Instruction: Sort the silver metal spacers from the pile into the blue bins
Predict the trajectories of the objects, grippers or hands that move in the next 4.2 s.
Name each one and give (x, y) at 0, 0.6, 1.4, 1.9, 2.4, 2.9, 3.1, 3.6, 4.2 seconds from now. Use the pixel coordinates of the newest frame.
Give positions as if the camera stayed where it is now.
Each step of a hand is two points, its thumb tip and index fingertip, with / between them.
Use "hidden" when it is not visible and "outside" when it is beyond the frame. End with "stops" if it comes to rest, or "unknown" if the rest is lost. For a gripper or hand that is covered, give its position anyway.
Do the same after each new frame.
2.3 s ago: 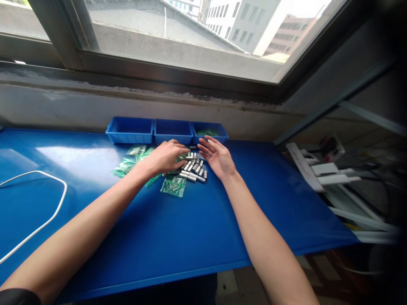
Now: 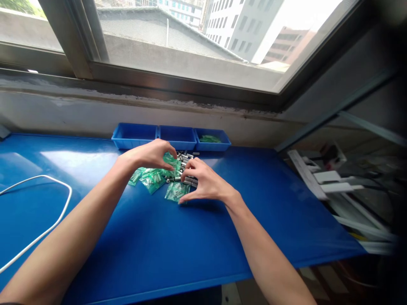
small green plastic bag of parts: (177, 191) (176, 189) (193, 154) hidden hidden hidden hidden hidden hidden
small green plastic bag of parts: hidden hidden hidden (172, 162) (183, 158) (189, 156) (207, 140) (209, 138) hidden
left hand: (175, 168)/(177, 159) (182, 160)/(182, 158) (189, 150)/(190, 141) (175, 173)/(179, 157) (189, 162)/(181, 155) (198, 159)/(191, 147) (192, 150)/(189, 138) (187, 158)/(186, 153) (161, 152)/(161, 148)
right hand: (181, 203)/(183, 183) (179, 196)/(182, 186) (199, 154)/(200, 154) (206, 148)/(205, 148) (202, 150)/(197, 151) (194, 161)/(192, 160) (208, 145)/(210, 145) (202, 148)/(201, 142) (186, 158)/(183, 149)

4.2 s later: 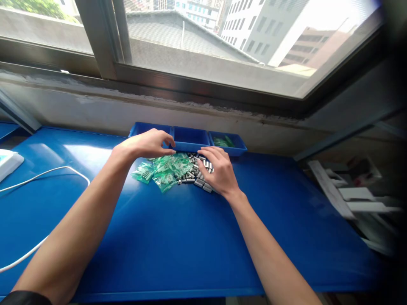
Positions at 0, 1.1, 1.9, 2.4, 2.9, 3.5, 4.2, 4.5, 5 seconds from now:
small green plastic bag of parts: hidden hidden (204, 151) (223, 143) (226, 142) hidden hidden hidden hidden
small green plastic bag of parts: hidden hidden hidden (202, 189) (201, 189) (210, 161) hidden hidden hidden
small green plastic bag of parts: hidden hidden hidden hidden hidden hidden (206, 172) (205, 173) (212, 160)
small green plastic bag of parts: hidden (177, 178) (172, 188) stops
left hand: (175, 154)/(174, 149) (173, 161)/(173, 156) (212, 163)/(205, 150) (210, 165)/(202, 155) (194, 191)/(193, 179) (214, 156)/(202, 157) (209, 170)/(204, 163) (203, 175)/(202, 165) (214, 161)/(207, 149)
right hand: (199, 161)/(196, 152) (189, 167)/(180, 152) (218, 157)/(213, 152) (227, 145)/(228, 147) (226, 151)/(224, 152) (213, 160)/(212, 160) (227, 153)/(229, 150) (221, 156)/(218, 153) (218, 156)/(215, 160)

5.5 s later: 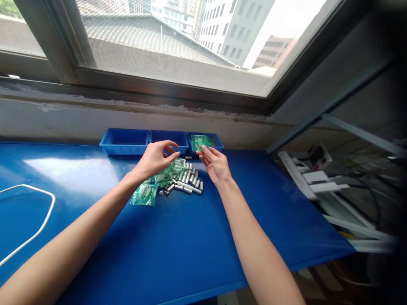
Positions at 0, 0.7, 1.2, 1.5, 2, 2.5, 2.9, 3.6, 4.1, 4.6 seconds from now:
small green plastic bag of parts: (176, 169) (177, 168) (189, 153) (186, 152) (202, 140) hidden hidden hidden hidden hidden
small green plastic bag of parts: (165, 178) (165, 178) (165, 178) (165, 178) (165, 178) (166, 178) (181, 160) (186, 154) (201, 139) hidden
small green plastic bag of parts: hidden hidden hidden hidden (145, 177) (145, 177) (145, 177) (145, 177) (145, 178) (150, 167)
left hand: (183, 153)/(180, 148) (179, 162)/(181, 156) (185, 151)/(183, 147) (185, 152)/(181, 149) (175, 173)/(167, 168) (174, 169)/(175, 163) (182, 152)/(178, 152) (179, 149)/(176, 149) (157, 178)/(160, 164) (162, 168)/(162, 160)
right hand: (201, 146)/(205, 148) (197, 156)/(199, 144) (199, 148)/(190, 154) (192, 158)/(190, 157) (207, 149)/(210, 147) (202, 151)/(201, 151) (190, 157)/(187, 161) (193, 155)/(196, 157) (198, 152)/(198, 149) (199, 152)/(198, 150)

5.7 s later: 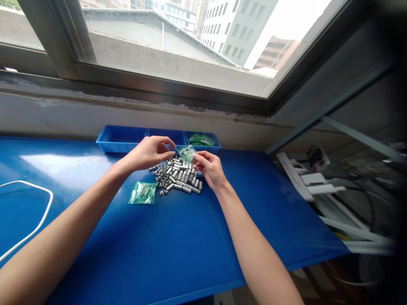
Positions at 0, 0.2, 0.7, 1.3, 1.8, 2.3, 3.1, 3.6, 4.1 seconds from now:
small green plastic bag of parts: (187, 154) (200, 139) hidden hidden hidden hidden hidden hidden hidden
small green plastic bag of parts: (142, 193) (142, 193) (143, 191) (180, 160) (184, 157) (204, 140) stops
left hand: (178, 155)/(176, 152) (166, 177)/(162, 172) (152, 192)/(154, 177) (181, 158)/(177, 154) (181, 153)/(177, 149) (176, 153)/(175, 152) (173, 155)/(173, 154) (165, 153)/(166, 153) (164, 166)/(165, 154)
right hand: (194, 154)/(194, 155) (202, 149)/(205, 145) (201, 151)/(200, 150) (192, 154)/(187, 161) (190, 157)/(192, 160) (206, 149)/(213, 146) (205, 152)/(212, 141) (200, 152)/(198, 148) (175, 164)/(176, 154)

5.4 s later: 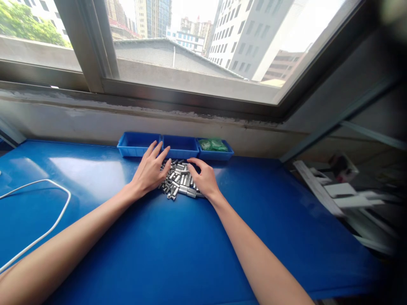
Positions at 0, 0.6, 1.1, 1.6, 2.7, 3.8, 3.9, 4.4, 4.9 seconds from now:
small dark metal screw: hidden hidden (163, 158) (166, 154) (149, 144) hidden hidden hidden hidden
small dark metal screw: hidden hidden hidden hidden (163, 162) hidden hidden (142, 143) (142, 143)
left hand: (169, 160)/(170, 147) (159, 164)/(164, 163) (165, 160)/(165, 159) (168, 154)/(165, 154) (159, 166)/(165, 164) (152, 144)/(157, 139) (158, 156)/(168, 154) (158, 168)/(168, 167) (164, 165)/(169, 162)

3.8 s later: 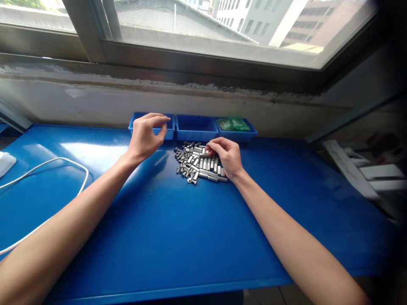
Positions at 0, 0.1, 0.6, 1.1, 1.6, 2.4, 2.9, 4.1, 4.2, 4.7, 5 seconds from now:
small dark metal screw: hidden hidden (179, 149) (182, 144) (163, 119) (163, 127) hidden hidden hidden hidden hidden
left hand: (168, 126)/(173, 120) (174, 139)/(185, 136) (174, 152)/(184, 150) (181, 149)/(186, 145) (167, 122)/(169, 118) (177, 152)/(183, 152) (177, 151)/(179, 151) (175, 126)/(173, 116) (177, 128)/(176, 121) (176, 154)/(182, 153) (176, 152)/(177, 153)
right hand: (209, 143)/(209, 146) (209, 143)/(208, 146) (209, 143)/(208, 147) (209, 143)/(208, 147) (209, 144)/(208, 147) (209, 144)/(208, 147) (209, 143)/(209, 147) (210, 145)/(207, 159) (213, 144)/(210, 161) stops

